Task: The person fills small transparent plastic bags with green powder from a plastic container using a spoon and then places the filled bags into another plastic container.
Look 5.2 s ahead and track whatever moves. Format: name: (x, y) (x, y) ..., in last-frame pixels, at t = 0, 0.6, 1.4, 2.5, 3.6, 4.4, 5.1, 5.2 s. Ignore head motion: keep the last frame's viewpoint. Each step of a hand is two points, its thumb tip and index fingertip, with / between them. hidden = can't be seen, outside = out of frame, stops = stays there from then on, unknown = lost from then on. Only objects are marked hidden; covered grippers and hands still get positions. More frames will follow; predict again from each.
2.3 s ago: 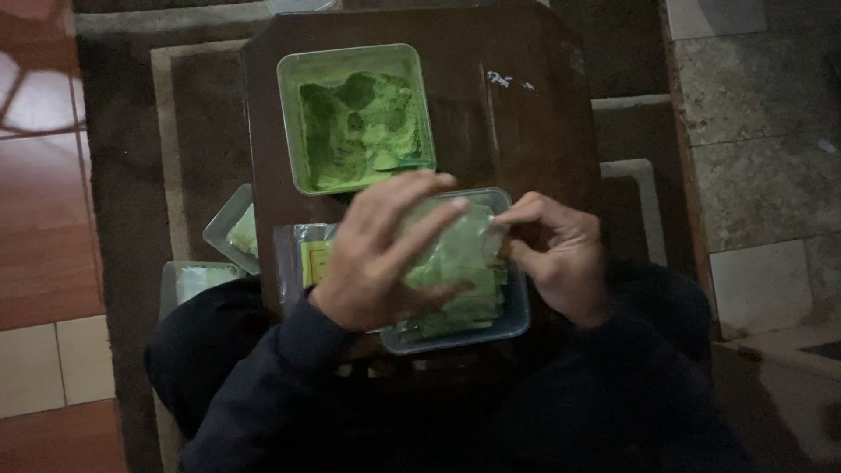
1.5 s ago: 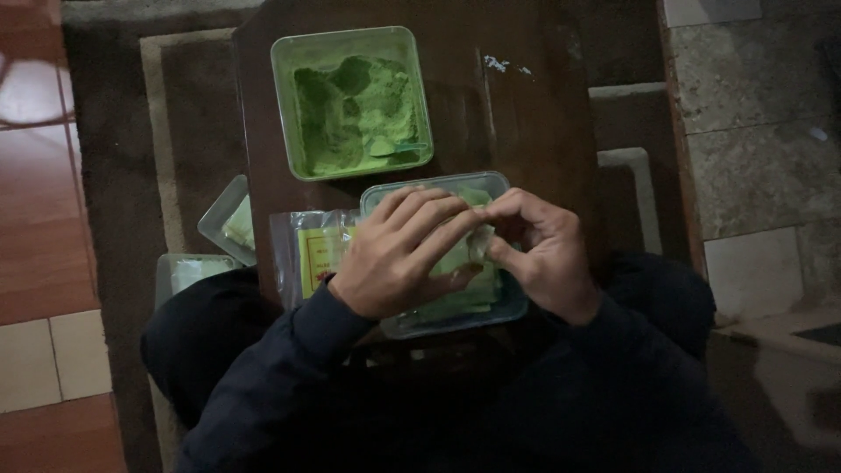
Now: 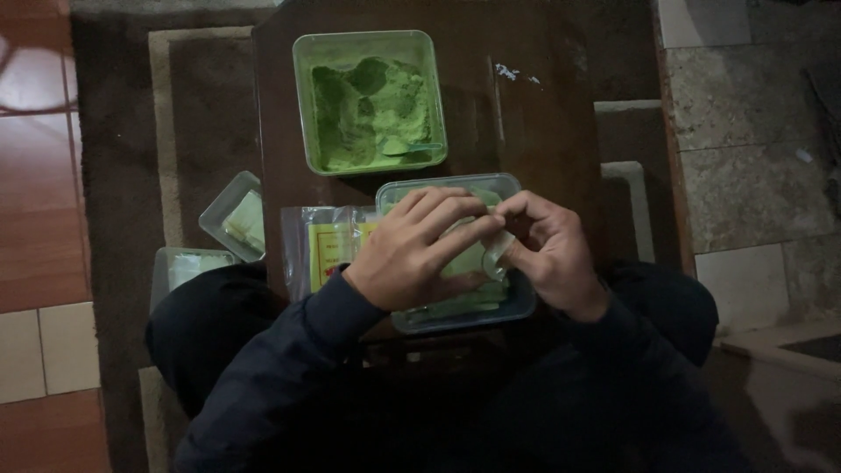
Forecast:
small transparent zip bag: (484, 252) (477, 254) (321, 127) (271, 97) (355, 92) (374, 112) (294, 85) (286, 86)
teal plastic spoon: (411, 147) (411, 147) (403, 152) hidden (439, 55) (398, 92) (386, 133) (372, 146)
left hand: (495, 267)/(499, 218) (491, 277)/(492, 222) (362, 152)/(314, 83) (317, 107)/(250, 43) (388, 112)/(350, 53) (405, 132)/(375, 81) (337, 86)/(283, 39) (325, 88)/(271, 44)
right hand: (491, 230)/(490, 220) (485, 232)/(489, 219) (419, 151)/(414, 137) (376, 115)/(387, 125) (473, 65)/(465, 62) (408, 73)/(409, 72) (404, 127)/(396, 128) (388, 136)/(387, 140)

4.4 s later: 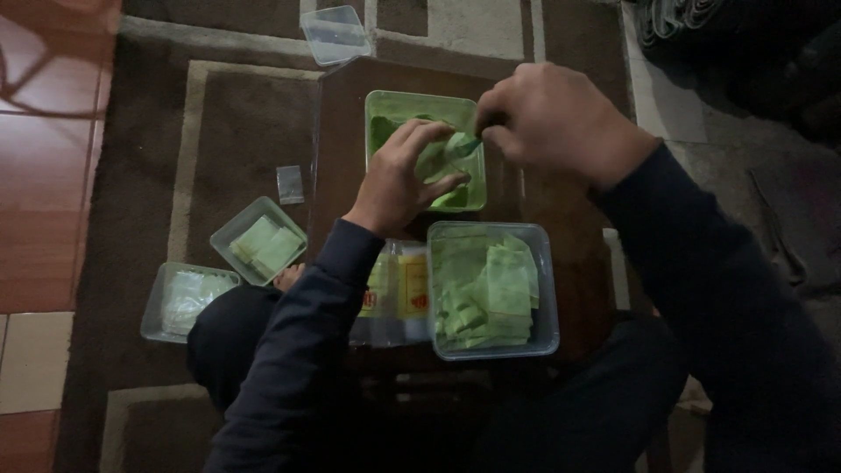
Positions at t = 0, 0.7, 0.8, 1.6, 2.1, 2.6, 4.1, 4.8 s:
small transparent zip bag: (444, 158) (396, 128) (391, 128) (384, 116) (407, 133) (419, 136) (426, 161) (521, 250)
teal plastic spoon: (469, 145) (438, 177) (422, 186) (443, 161) (457, 146) (486, 125) (455, 180) (455, 180)
left hand: (466, 177)/(451, 133) (432, 134)/(398, 92) (422, 134)/(388, 94) (418, 122)/(379, 80) (438, 148)/(401, 97) (438, 152)/(417, 109) (432, 155)/(430, 120) (505, 224)/(520, 227)
right hand: (485, 131)/(481, 130) (458, 173)/(450, 173) (441, 179)/(436, 182) (412, 155)/(425, 162) (475, 148)/(465, 149) (526, 128)/(515, 130) (457, 170)/(449, 147) (557, 268)/(514, 217)

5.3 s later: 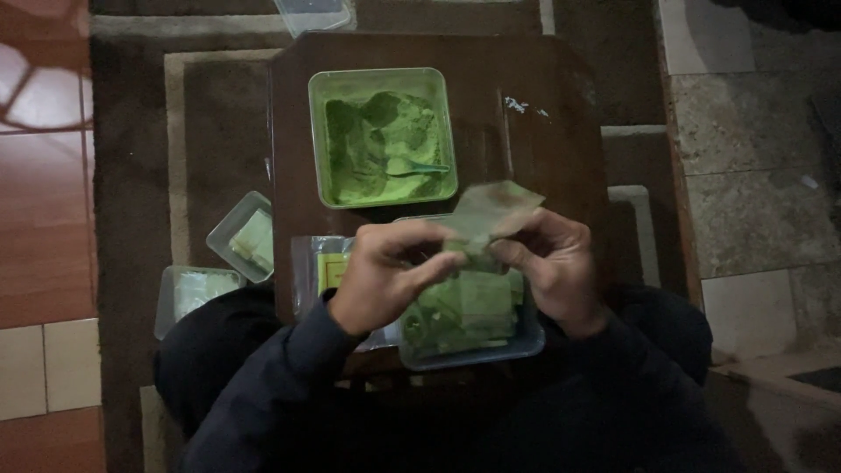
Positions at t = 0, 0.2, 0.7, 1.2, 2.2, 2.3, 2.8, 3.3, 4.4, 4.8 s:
small transparent zip bag: (489, 218) (490, 243) (481, 256) (482, 266) (485, 278) (484, 281) (485, 288) (482, 288) (459, 270) (472, 275)
left hand: (469, 256)/(462, 232) (459, 252)/(459, 240) (461, 255)/(465, 239) (464, 268)/(467, 265) (465, 275)/(469, 281) (465, 275)/(468, 284) (457, 273)/(460, 277) (448, 262)/(453, 271) (418, 235)/(426, 241) (434, 237)/(439, 240)
right hand: (490, 243)/(498, 230) (472, 270)/(474, 243) (455, 274)/(462, 258) (476, 271)/(479, 263) (477, 282)/(497, 259) (476, 278)/(498, 260) (486, 292)/(487, 259) (493, 293)/(483, 264) (473, 268)/(481, 259) (486, 259)/(485, 261)

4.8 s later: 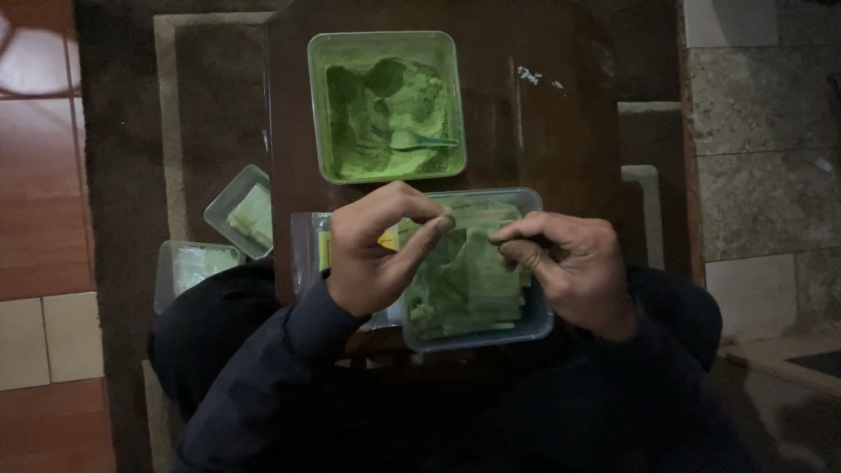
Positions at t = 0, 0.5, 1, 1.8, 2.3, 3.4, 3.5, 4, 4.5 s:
small transparent zip bag: (484, 256) (492, 259) (496, 266) (500, 264) (472, 250) (469, 258) (469, 258) (476, 255) (476, 255)
left hand: (444, 215)/(450, 219) (466, 223)/(471, 216) (471, 230)/(490, 228) (465, 248)/(493, 245) (427, 227)/(443, 232) (238, 181)/(251, 170) (236, 180)/(245, 168) (198, 149)/(208, 139) (260, 237)/(264, 231)
right hand: (498, 239)/(497, 241) (481, 276)/(491, 273) (537, 274)/(536, 292) (517, 321)/(510, 305) (482, 275)/(469, 250) (471, 271)/(465, 263) (466, 285)/(478, 275) (468, 277)/(464, 264) (470, 270)/(467, 259)

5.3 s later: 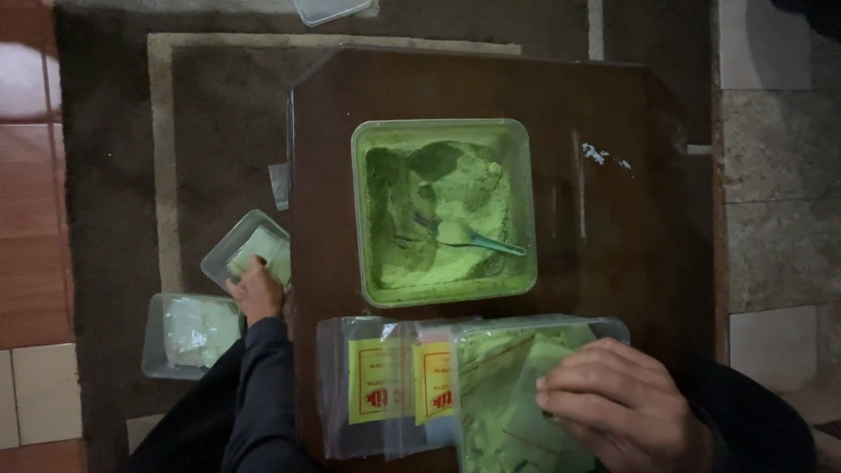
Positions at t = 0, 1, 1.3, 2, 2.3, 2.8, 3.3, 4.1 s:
small transparent zip bag: hidden (160, 189) (492, 472) outside outside outside outside outside
left hand: (263, 280)/(267, 266) (142, 204)/(147, 203) outside outside outside outside outside outside
right hand: (544, 413)/(541, 403) (591, 456)/(589, 451) outside outside outside outside outside outside

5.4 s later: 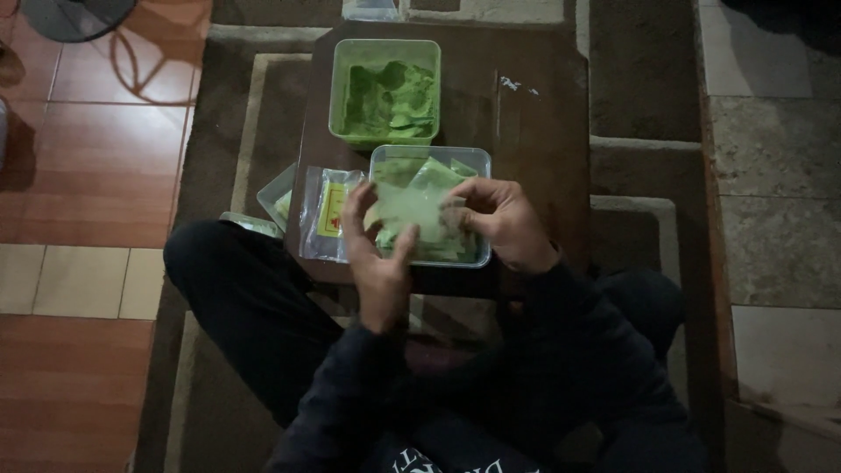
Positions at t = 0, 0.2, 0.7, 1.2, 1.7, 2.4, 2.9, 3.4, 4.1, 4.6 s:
teal plastic spoon: (410, 122) (410, 122) (410, 122) (410, 122) (410, 122) (402, 120) hidden hidden (404, 78) (395, 57)
small transparent zip bag: (414, 210) (422, 216) (426, 214) (438, 218) (411, 172) (301, 60) (296, 62) (297, 59) (333, 67) (375, 79)
left hand: (419, 222)/(371, 181) (405, 218)/(399, 210) (406, 232)/(353, 179) (463, 238)/(450, 189) (417, 179)/(405, 129) (325, 69)/(291, 27) (324, 69)/(285, 28) (323, 68)/(286, 28) (358, 79)/(328, 35) (395, 91)/(371, 46)
right hand: (444, 213)/(441, 199) (442, 221)/(443, 208) (459, 208)/(454, 189) (460, 208)/(451, 187) (469, 177)/(470, 160) (418, 120)/(421, 121) (424, 102)/(438, 104) (403, 98)/(405, 102) (415, 85)/(414, 79) (420, 64)/(413, 52)

